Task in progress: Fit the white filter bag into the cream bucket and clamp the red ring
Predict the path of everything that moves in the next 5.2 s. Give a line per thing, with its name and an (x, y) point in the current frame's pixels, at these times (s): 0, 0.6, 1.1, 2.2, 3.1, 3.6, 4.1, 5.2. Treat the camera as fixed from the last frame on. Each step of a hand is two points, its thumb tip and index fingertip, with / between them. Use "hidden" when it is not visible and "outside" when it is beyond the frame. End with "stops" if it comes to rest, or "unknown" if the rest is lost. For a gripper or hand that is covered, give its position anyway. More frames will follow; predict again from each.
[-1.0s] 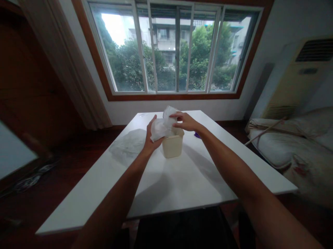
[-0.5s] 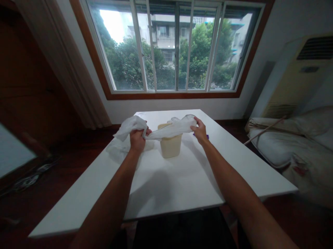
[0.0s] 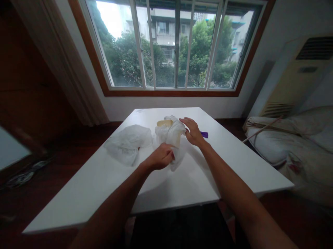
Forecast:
white filter bag: (172, 138) (169, 145) (166, 149) (171, 152) (170, 155) (168, 155) (170, 152) (171, 158)
cream bucket: (168, 133) (168, 133) (168, 133) (168, 133) (168, 133) (173, 140) stops
left hand: (180, 154)/(178, 162) (162, 132)/(160, 130) (142, 125)/(141, 127) (157, 129)/(155, 128) (162, 134)/(157, 122) (166, 158)/(169, 143) (158, 149)/(158, 148) (174, 156)/(167, 136)
right hand: (186, 130)/(180, 120) (194, 125)/(193, 126) (197, 131)/(196, 132) (189, 125)/(188, 124) (189, 132)/(187, 119) (183, 158)/(174, 141) (189, 144)/(187, 143) (181, 154)/(176, 138)

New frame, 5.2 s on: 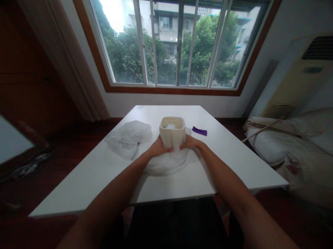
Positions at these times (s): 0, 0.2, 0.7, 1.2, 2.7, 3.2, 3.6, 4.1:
red ring: (139, 144) (139, 144) (139, 144) (139, 144) (153, 123) (167, 121) (170, 120) (168, 122)
crumpled white bag: (129, 138) (129, 138) (131, 135) (119, 127) (128, 131) stops
left hand: (172, 152)/(166, 132) (171, 150)/(167, 133) (139, 141)/(136, 140) (106, 130)/(107, 125) (143, 123)/(146, 124) (154, 126)/(157, 125) (158, 127)/(160, 123) (161, 131)/(155, 119)
right hand: (179, 150)/(175, 134) (184, 149)/(180, 134) (197, 128)/(195, 121) (195, 128)/(192, 126) (193, 122)/(189, 121) (176, 133)/(177, 125) (178, 128)/(182, 118) (180, 126)/(180, 123)

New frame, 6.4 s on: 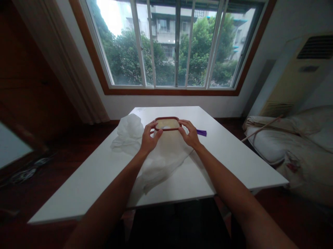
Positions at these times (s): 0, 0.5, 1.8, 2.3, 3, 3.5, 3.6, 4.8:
white filter bag: (165, 156) (165, 156) (165, 156) (165, 156) (168, 161) stops
red ring: (168, 124) (169, 124) (167, 124) (168, 124) (172, 128) stops
left hand: (161, 130)/(158, 124) (154, 129)/(156, 124) (159, 129)/(159, 122) stops
right hand: (180, 128)/(178, 122) (184, 126)/(178, 119) (178, 130)/(174, 124) (180, 128)/(176, 123) (184, 124)/(178, 120) (182, 122)/(177, 118) (182, 121)/(177, 118) (185, 128)/(178, 118)

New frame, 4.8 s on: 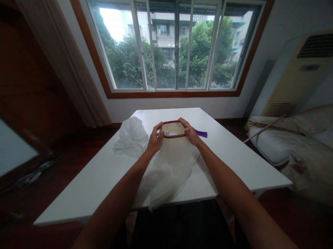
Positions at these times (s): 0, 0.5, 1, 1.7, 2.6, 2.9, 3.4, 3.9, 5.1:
left hand: (162, 131)/(162, 124) (164, 132)/(164, 125) (164, 133)/(164, 127) (165, 135)/(162, 123) (171, 136)/(167, 122) (167, 135)/(168, 128) (168, 136)/(166, 126) (163, 133)/(167, 130) unknown
right hand: (186, 129)/(178, 120) (185, 127)/(177, 122) (184, 127)/(177, 125) (192, 121)/(184, 115) (172, 133)/(170, 126) (175, 134)/(169, 126) (189, 123)/(180, 124) (184, 125)/(179, 127) (185, 126)/(180, 128)

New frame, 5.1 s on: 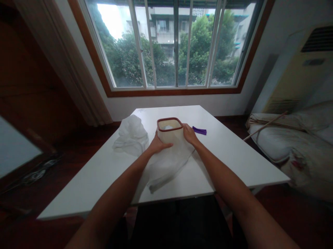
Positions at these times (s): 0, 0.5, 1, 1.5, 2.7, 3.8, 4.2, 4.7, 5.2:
white filter bag: (169, 156) (163, 150) (160, 141) (148, 130) (148, 130) (148, 130) (151, 129) (159, 134) (170, 144)
cream bucket: (171, 135) (161, 132) (155, 126) (142, 123) (142, 123) (142, 123) (143, 119) (155, 122) (175, 130)
red ring: (170, 124) (161, 121) (154, 117) (141, 115) (141, 115) (141, 115) (141, 112) (156, 116) (178, 127)
purple cloth strip: (200, 130) (200, 130) (197, 129) (189, 131) (122, 138) (129, 137) stops
right hand: (183, 123)/(179, 126) (167, 140)/(169, 138) (195, 131)/(197, 131) (187, 133)/(190, 134) (180, 137)/(180, 139) (182, 142)/(185, 144) (182, 139)/(184, 142) (182, 128)/(182, 130) (186, 127)/(185, 130)

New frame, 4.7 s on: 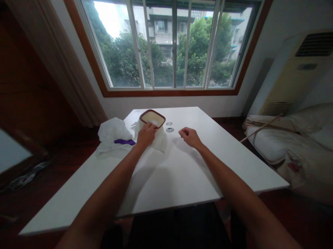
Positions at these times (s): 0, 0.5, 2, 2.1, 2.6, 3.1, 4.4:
white filter bag: (155, 138) (167, 149) (168, 151) (167, 151) (168, 153) (168, 148) (175, 149)
cream bucket: (151, 125) (172, 133) (170, 134) (169, 133) (169, 133) (169, 133) (174, 134)
red ring: (152, 119) (175, 131) (175, 127) (174, 126) (172, 126) (206, 115) (212, 132)
left hand: (156, 128)/(157, 128) (172, 144)/(175, 139) (169, 146)/(159, 124) (169, 145)/(158, 124) (169, 145)/(156, 124) (168, 145)/(155, 124) (167, 151)/(163, 132)
right hand: (179, 131)/(179, 133) (183, 130)/(183, 133) (186, 127)/(185, 130) (185, 127)/(183, 130) (176, 133)/(176, 135) (206, 122)/(205, 124) (189, 139)/(188, 139)

